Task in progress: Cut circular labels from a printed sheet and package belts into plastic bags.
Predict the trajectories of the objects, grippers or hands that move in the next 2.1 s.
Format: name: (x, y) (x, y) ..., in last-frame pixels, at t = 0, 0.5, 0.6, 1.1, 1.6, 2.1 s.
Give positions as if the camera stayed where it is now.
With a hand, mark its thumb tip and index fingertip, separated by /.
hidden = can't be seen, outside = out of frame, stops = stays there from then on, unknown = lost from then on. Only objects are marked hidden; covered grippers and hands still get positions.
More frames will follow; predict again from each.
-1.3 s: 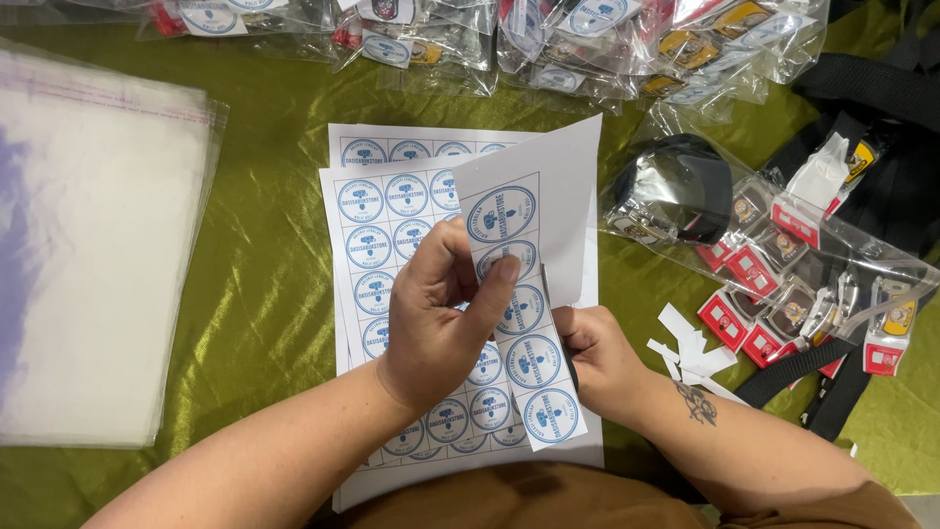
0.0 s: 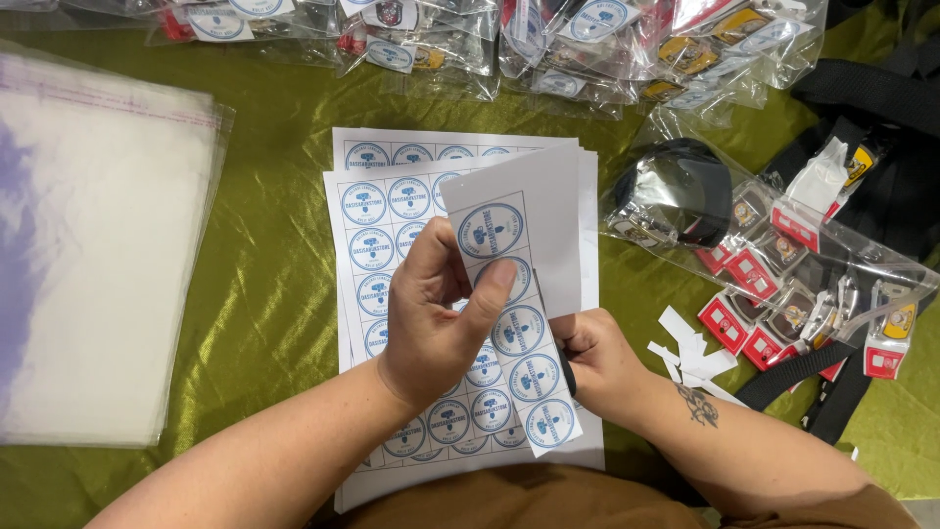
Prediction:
paper strip with blue circular labels: (519, 287) (531, 311) (529, 310) (517, 299) (531, 324) (528, 319)
right hand: (521, 354)/(533, 368) (518, 359)/(517, 360) (519, 359)/(518, 359) (520, 354)/(516, 358) (523, 355)/(516, 351) (522, 353)/(507, 346)

